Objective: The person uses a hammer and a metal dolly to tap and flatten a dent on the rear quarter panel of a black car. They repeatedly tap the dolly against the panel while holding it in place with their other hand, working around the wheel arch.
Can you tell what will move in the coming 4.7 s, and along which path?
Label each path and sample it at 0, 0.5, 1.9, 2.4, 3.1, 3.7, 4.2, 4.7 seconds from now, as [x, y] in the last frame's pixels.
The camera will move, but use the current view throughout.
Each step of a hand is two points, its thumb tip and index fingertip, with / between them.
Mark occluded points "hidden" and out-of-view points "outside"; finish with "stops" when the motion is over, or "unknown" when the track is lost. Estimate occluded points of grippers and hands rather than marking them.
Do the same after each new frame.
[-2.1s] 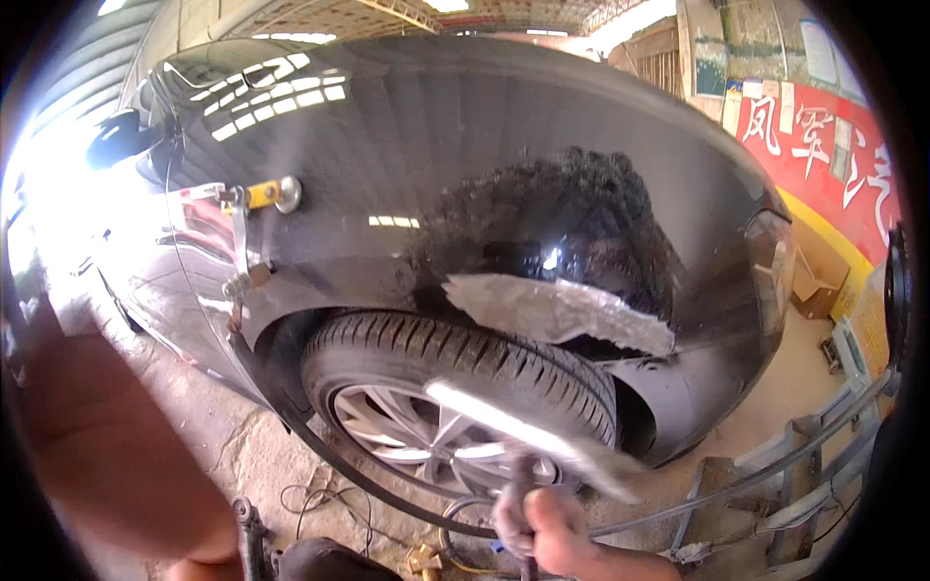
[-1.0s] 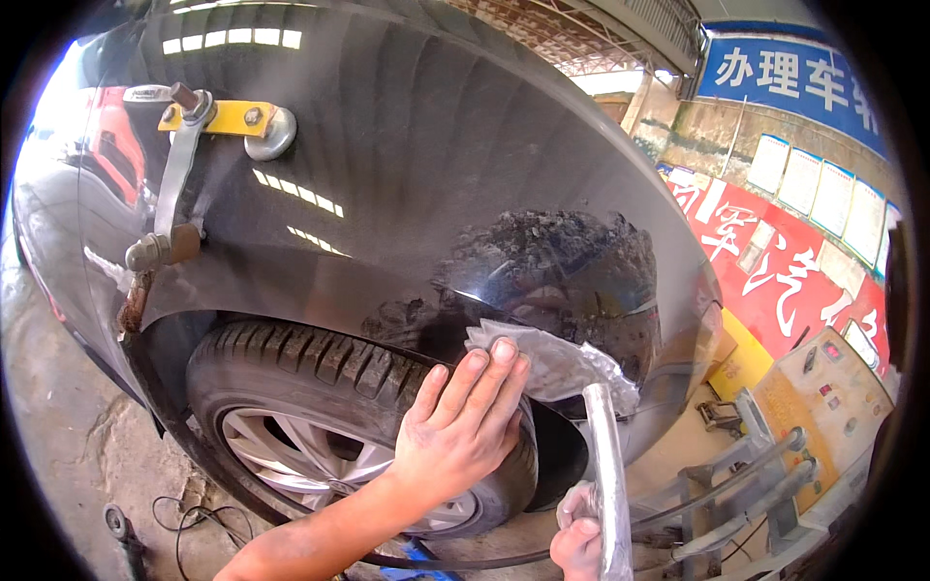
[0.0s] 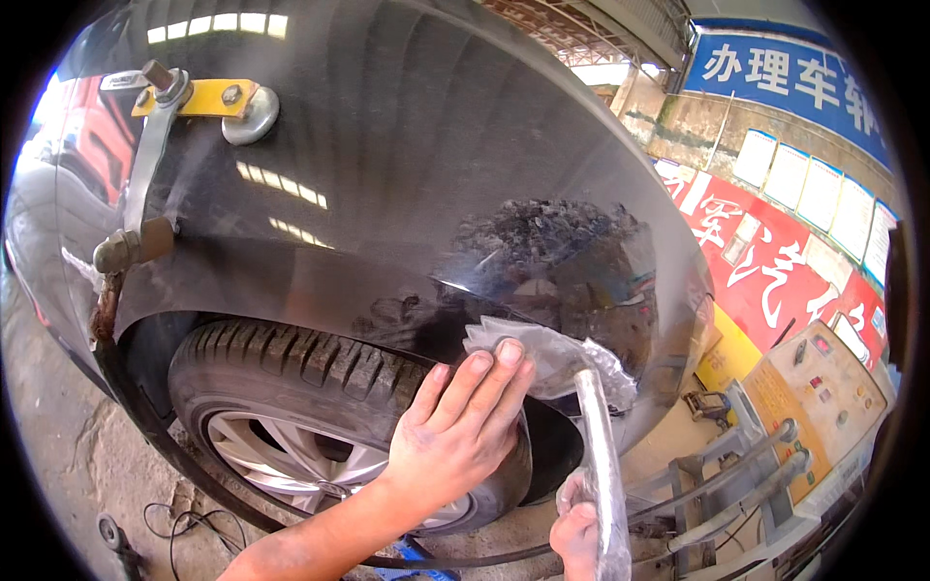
metal body hammer: [604, 472] [610, 484] [604, 484] [620, 497] [620, 505] [661, 496] [612, 474] [671, 471]
left hand: [503, 419]/[523, 363] [508, 423]/[512, 365] [501, 429]/[511, 369] [513, 459]/[558, 402] [514, 470]/[555, 418] [518, 462]/[548, 411] [521, 471]/[554, 417] [537, 448]/[551, 383]
right hand: [555, 504]/[566, 503] [578, 511]/[575, 499] [569, 501]/[571, 487] [581, 530]/[571, 502] [578, 529]/[574, 500] [616, 539]/[590, 508] [583, 503]/[568, 495] [635, 511]/[600, 486]

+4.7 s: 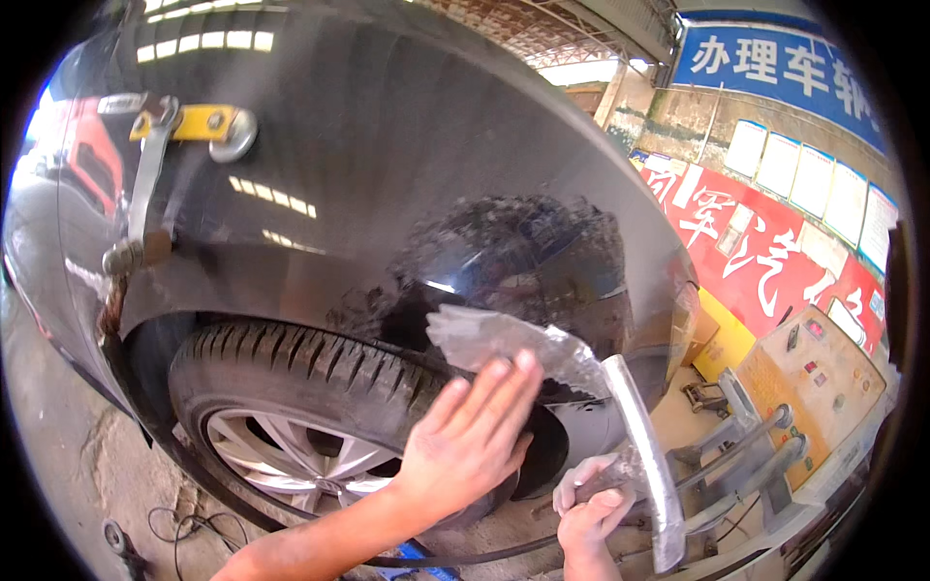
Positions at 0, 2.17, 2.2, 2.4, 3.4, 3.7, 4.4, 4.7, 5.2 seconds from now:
metal body hammer: [650, 458] [623, 443] [623, 446] [620, 423] [669, 422] [656, 443] [616, 432] [626, 419] [628, 440]
left hand: [517, 437]/[524, 373] [522, 457]/[541, 396] [522, 457]/[541, 396] [521, 456]/[540, 395] [565, 410]/[559, 318] [547, 454]/[555, 397] [535, 468]/[547, 417] [534, 469]/[548, 412] [535, 470]/[541, 419]
right hand: [613, 496]/[581, 474] [598, 472]/[603, 428] [599, 475]/[605, 430] [599, 471]/[608, 425] [650, 470]/[628, 438] [639, 483]/[623, 448] [610, 473]/[606, 443] [621, 463]/[610, 433] [622, 471]/[606, 451]

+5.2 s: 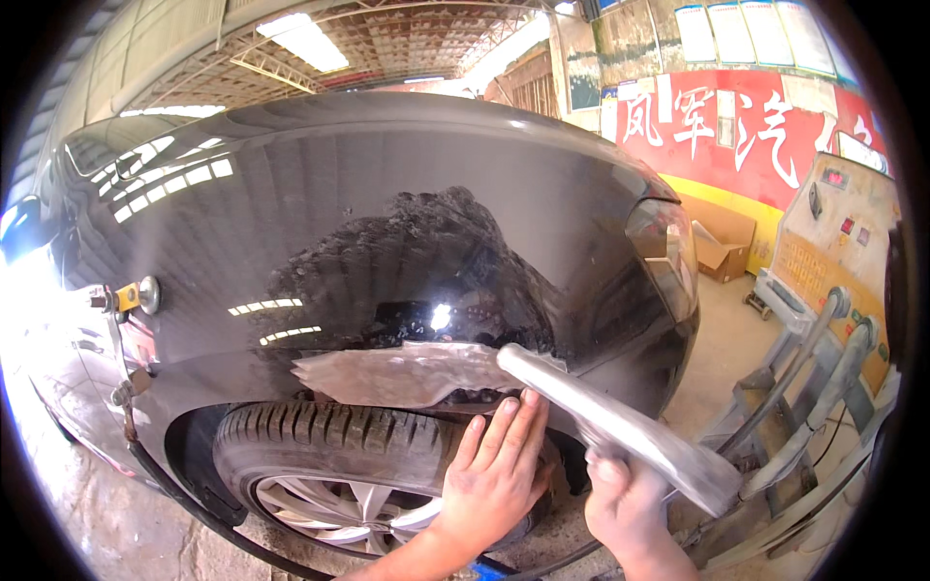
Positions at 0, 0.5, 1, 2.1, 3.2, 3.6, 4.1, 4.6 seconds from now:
metal body hammer: [616, 423] [626, 430] [654, 382] [687, 445] [650, 439] [683, 452] [684, 439] [691, 426]
left hand: [549, 471]/[531, 418] [544, 473]/[530, 417] [539, 468]/[508, 400] [565, 433]/[563, 354] [478, 274]/[410, 168] [470, 273]/[411, 163] [486, 267]/[421, 159] [473, 270]/[408, 162]
right hand: [601, 468]/[602, 437] [603, 465]/[600, 450] [649, 439]/[619, 442] [687, 492]/[652, 513] [638, 469]/[600, 508] [662, 486]/[615, 500] [668, 468]/[614, 502] [685, 458]/[625, 496]

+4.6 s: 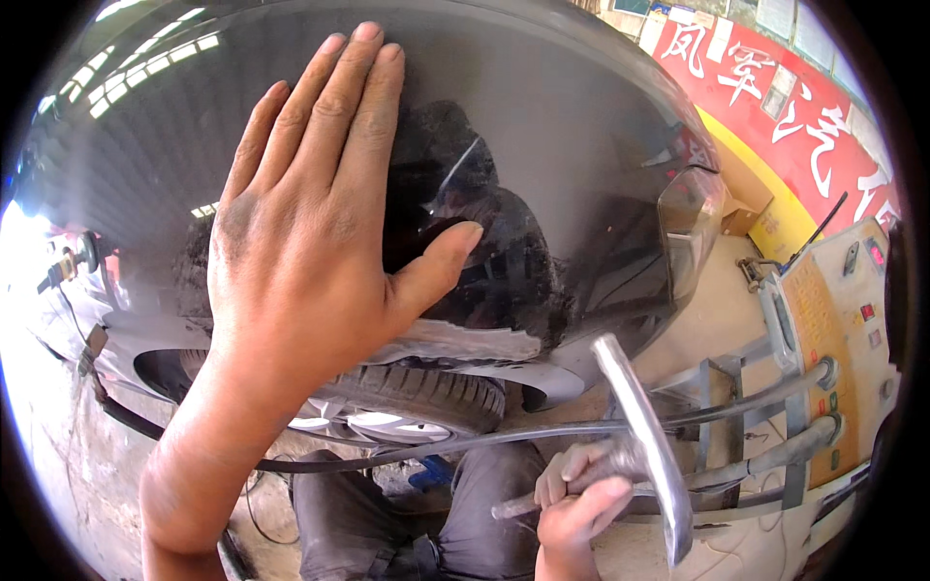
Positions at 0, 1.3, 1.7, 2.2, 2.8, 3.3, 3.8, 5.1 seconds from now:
metal body hammer: [648, 440] [622, 410] [657, 434] [641, 413] [621, 446] [601, 399] [565, 378] [569, 361]
left hand: [457, 217]/[384, 56] [452, 216]/[383, 58] [469, 217]/[401, 60] [474, 208]/[405, 53] [524, 379]/[552, 306] [451, 375]/[470, 279] [423, 385]/[398, 288] [405, 403]/[406, 337]
right hand: [627, 480]/[566, 473] [608, 449]/[574, 440] [633, 464]/[582, 442] [637, 444]/[580, 443] [571, 505]/[535, 491] [561, 490]/[529, 482] [543, 478]/[522, 472] [557, 465]/[536, 469]

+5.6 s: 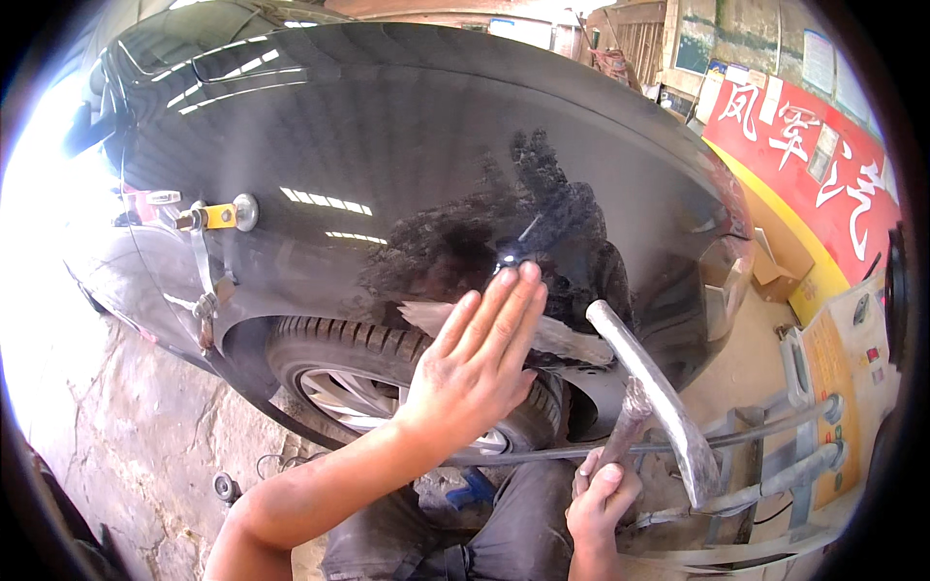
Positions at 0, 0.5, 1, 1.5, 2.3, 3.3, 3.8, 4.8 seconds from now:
metal body hammer: [651, 389] [641, 387] [647, 399] [654, 381] [651, 394] [560, 366] [575, 365] [460, 405]
left hand: [522, 379]/[533, 293] [497, 414]/[522, 358] [496, 413]/[520, 359] [493, 412]/[519, 359] [515, 389]/[526, 317] [493, 426]/[520, 370] [491, 424]/[515, 368] [495, 353]/[463, 248]
right hand: [612, 462]/[587, 468] [599, 451]/[578, 462] [610, 453]/[579, 469] [615, 455]/[588, 467] [600, 471]/[575, 470] [549, 450]/[541, 460] [562, 441]/[547, 450] [474, 476]/[470, 452]

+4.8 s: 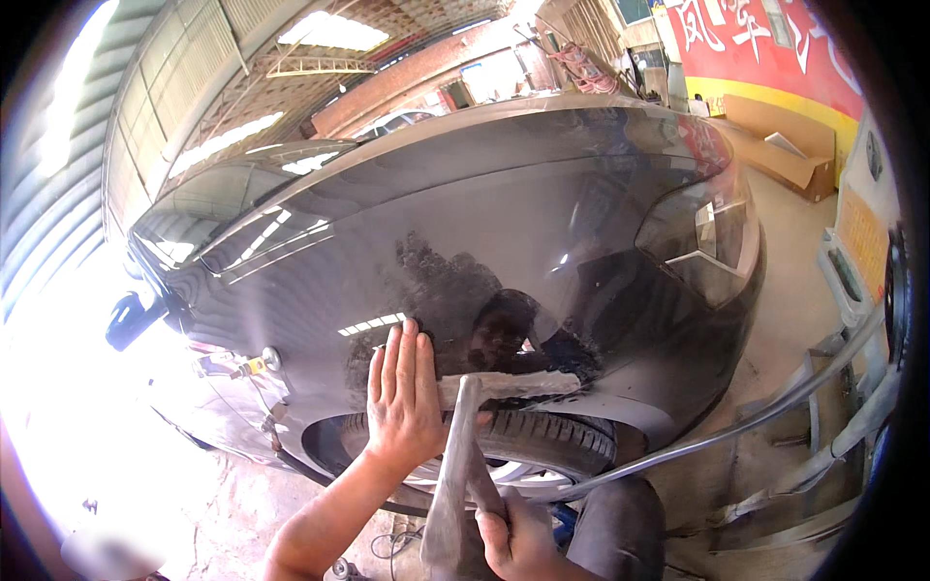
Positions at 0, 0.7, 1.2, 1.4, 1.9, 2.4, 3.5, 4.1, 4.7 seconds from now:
metal body hammer: [458, 458] [444, 441] [451, 441] [461, 443] [470, 468] [492, 443] [620, 436] [653, 462] [662, 445]
left hand: [484, 407]/[416, 337] [475, 415]/[403, 338] [474, 416]/[402, 339] [480, 415]/[405, 338] [479, 406]/[408, 338] [488, 411]/[419, 338] [554, 452]/[567, 406] stops
right hand: [474, 513]/[483, 495] [479, 512]/[482, 514] [483, 505]/[486, 511] [492, 504]/[490, 514] [499, 503]/[494, 503] [519, 496]/[511, 489] [597, 487]/[591, 497] [600, 498]/[602, 491] [627, 484]/[613, 493]

